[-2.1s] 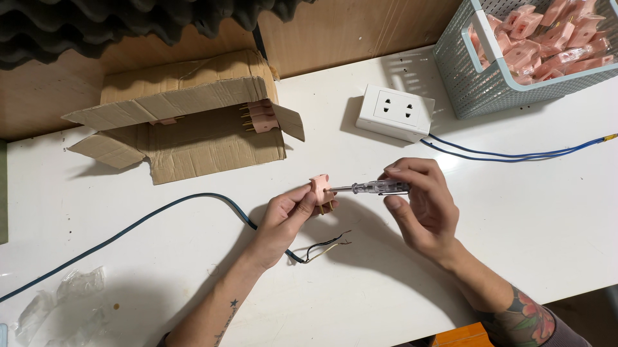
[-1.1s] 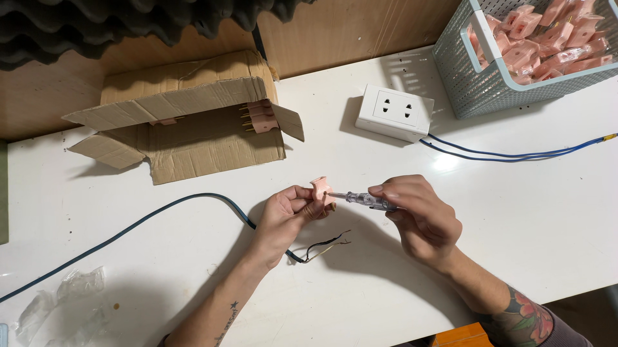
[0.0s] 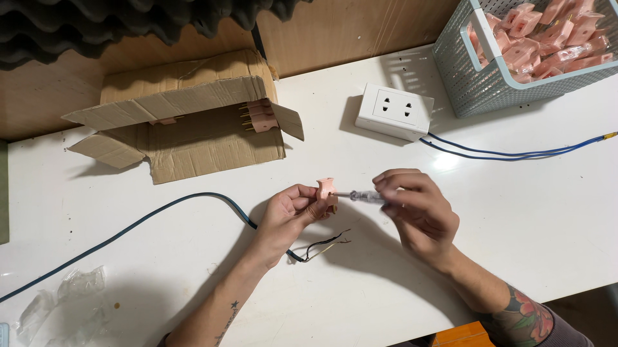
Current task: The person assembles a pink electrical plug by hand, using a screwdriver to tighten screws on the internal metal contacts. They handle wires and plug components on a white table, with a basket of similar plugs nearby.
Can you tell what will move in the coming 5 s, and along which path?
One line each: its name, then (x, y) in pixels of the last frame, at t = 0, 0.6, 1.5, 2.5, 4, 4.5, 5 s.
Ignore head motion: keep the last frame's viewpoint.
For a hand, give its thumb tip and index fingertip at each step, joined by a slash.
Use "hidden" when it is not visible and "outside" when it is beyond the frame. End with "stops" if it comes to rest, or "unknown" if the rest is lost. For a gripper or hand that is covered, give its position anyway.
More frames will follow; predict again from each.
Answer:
pink plug body: (325, 191) (326, 193) (322, 187) (320, 210) (321, 205) (322, 205) (327, 201)
pink plug cover: (327, 189) (329, 190) (325, 187) (321, 210) (320, 203) (322, 203) (326, 199)
clear-handled screwdriver: (368, 197) (390, 195) (374, 177) (362, 187) (362, 185) stops
left hand: (327, 200)/(327, 197) (328, 201)/(325, 195) (320, 191)/(327, 178) (312, 194)/(324, 202) (317, 216)/(322, 193) (321, 213)/(325, 193) (324, 213)/(323, 190)
right hand: (386, 208)/(384, 192) (388, 190)/(379, 169) (349, 204)/(343, 173) (334, 214)/(328, 188) (331, 217)/(332, 188) (332, 216)/(338, 196) (333, 216)/(336, 188)

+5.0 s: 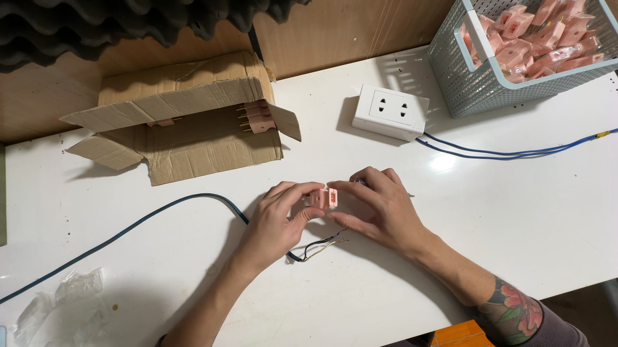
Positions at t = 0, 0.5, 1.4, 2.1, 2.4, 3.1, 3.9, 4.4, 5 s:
pink plug body: (324, 200) (329, 203) (331, 198) (332, 202) (331, 195) (323, 194) (331, 202) (320, 192) (308, 191)
pink plug cover: (323, 198) (330, 202) (337, 197) (334, 201) (332, 193) (327, 193) (337, 202) (345, 186) (348, 187)
clear-handled screwdriver: (364, 182) (363, 182) (362, 183) hidden hidden (370, 168) (363, 172) stops
brass plug pin: hidden hidden hidden hidden (312, 192) (316, 187) (330, 193) (316, 176) (302, 174)
left hand: (322, 211)/(321, 189) (322, 216)/(327, 191) (328, 215)/(335, 196) (332, 226)/(325, 183) (328, 214)/(319, 181) (323, 211)/(313, 175) (330, 219)/(330, 193) (316, 201)/(324, 181) (299, 191)/(310, 169)
right hand: (331, 215)/(334, 187) (329, 222)/(330, 194) (333, 218)/(338, 200) (338, 215)/(341, 190) (345, 206)/(344, 156) (363, 179)/(352, 161) (341, 217)/(334, 196) (348, 200)/(339, 178) (349, 197)/(344, 176)

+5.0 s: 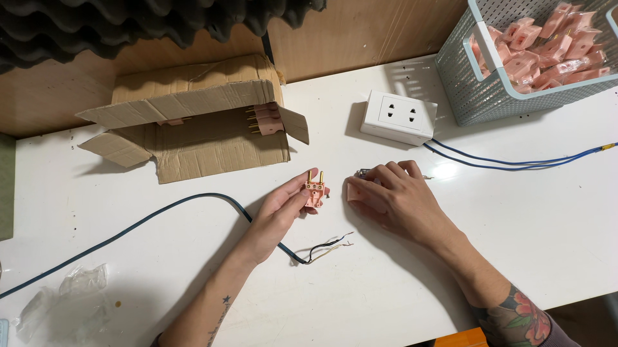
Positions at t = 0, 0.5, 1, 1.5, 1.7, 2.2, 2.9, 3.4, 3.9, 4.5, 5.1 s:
pink plug body: (315, 194) (314, 198) (313, 202) (328, 212) stops
pink plug cover: (354, 192) (355, 192) (366, 185) stops
clear-handled screwdriver: (372, 173) (372, 173) (377, 173) (390, 175) (381, 179) (389, 175) (403, 169) (410, 159) (361, 169) (326, 184) (300, 199)
dark teal cable with stripped ends: (229, 199) (229, 199) (229, 199) (229, 199) (229, 199) (229, 199) (215, 163) (224, 166) stops
small pink clamp strip: (315, 186) (318, 193) (319, 199) (333, 210) stops
brass plug pin: (309, 177) (317, 181) (323, 190) (338, 204) stops
left hand: (306, 193)/(318, 173) (309, 196)/(315, 173) (312, 197)/(319, 187) (326, 207)/(333, 197) (331, 208)/(334, 194) (340, 290)/(325, 235) (299, 180)/(295, 178) (305, 193)/(295, 178) (338, 226)/(326, 198) (330, 220)/(328, 205) (332, 221)/(323, 213)
right hand: (355, 201)/(351, 180) (358, 206)/(352, 181) (374, 197)/(373, 182) (388, 175)/(388, 161) (386, 175)/(386, 162) (391, 176)/(389, 168) (398, 158)/(399, 150) (416, 158)/(419, 147) (408, 176)/(417, 154) (394, 186)/(394, 166) (374, 208)/(381, 196)

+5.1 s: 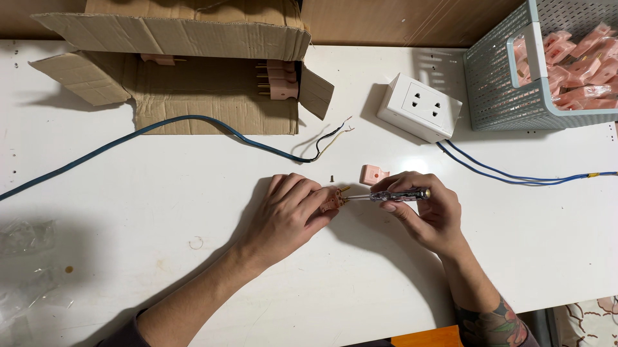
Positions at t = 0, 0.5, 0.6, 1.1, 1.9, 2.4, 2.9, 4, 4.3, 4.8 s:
right hand: (384, 202)/(395, 191) (379, 205)/(390, 192) (377, 205)/(389, 192) (372, 205)/(389, 186) (414, 204)/(399, 193) (415, 202)/(411, 179) (410, 201)/(410, 185) (421, 197)/(423, 166) (408, 207)/(409, 183) (408, 203)/(411, 179)

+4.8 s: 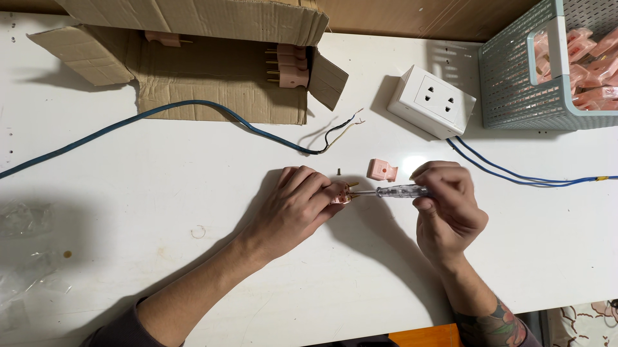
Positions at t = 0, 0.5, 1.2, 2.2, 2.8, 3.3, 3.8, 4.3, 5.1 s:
clear-handled screwdriver: (394, 192) (402, 189) (386, 179) (403, 166) (437, 172) (473, 147) (416, 132) (408, 142) (409, 146)
small pink clamp strip: (347, 193) (346, 193) (347, 193) (363, 180) stops
left hand: (341, 201)/(332, 201) (341, 200)/(334, 198) (337, 202)/(342, 179) (337, 208)/(344, 178) (343, 212)/(348, 183) (347, 204)/(344, 180) (340, 198)/(342, 174) (342, 200)/(346, 181) (344, 209)/(349, 198)
right hand: (419, 200)/(422, 176) (436, 195)/(449, 167) (350, 202)/(350, 182) (369, 189)/(365, 170) (435, 165)/(419, 149) (499, 150)/(520, 151) (436, 148)/(436, 136) (418, 153)/(424, 134) (366, 193)/(364, 186)

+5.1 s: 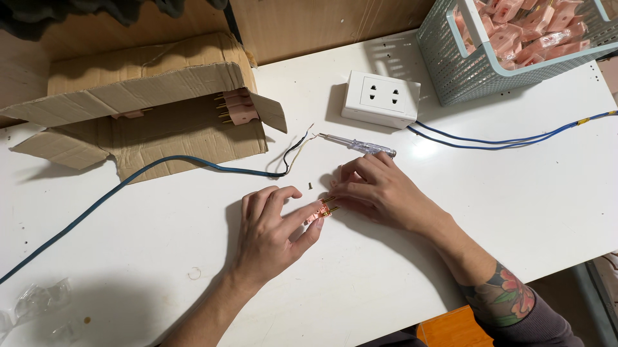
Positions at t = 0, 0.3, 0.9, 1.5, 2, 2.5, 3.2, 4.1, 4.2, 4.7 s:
dark teal cable with stripped ends: (201, 162) (201, 162) (201, 162) (201, 162) (201, 162) (201, 162) (195, 161) (196, 174) stops
brass plug pin: (328, 200) (327, 200) (325, 200) (325, 205) (324, 209) (320, 206) (346, 173) (335, 190) (333, 190) (331, 193)
left hand: (317, 219)/(320, 208) (323, 222)/(314, 200) (320, 217)/(314, 202) (311, 212)/(310, 210) (311, 213)/(308, 215) (311, 213)/(312, 214) (300, 144)/(302, 144) (306, 201)/(303, 201) stops
right hand: (336, 198)/(331, 193) (333, 201)/(331, 192) (333, 199)/(333, 194) (336, 205)/(331, 197) (322, 216)/(316, 203) (322, 212)/(319, 208) (349, 174)/(348, 170) (337, 189)/(337, 186) (336, 190)/(335, 186) (331, 193)/(332, 190)

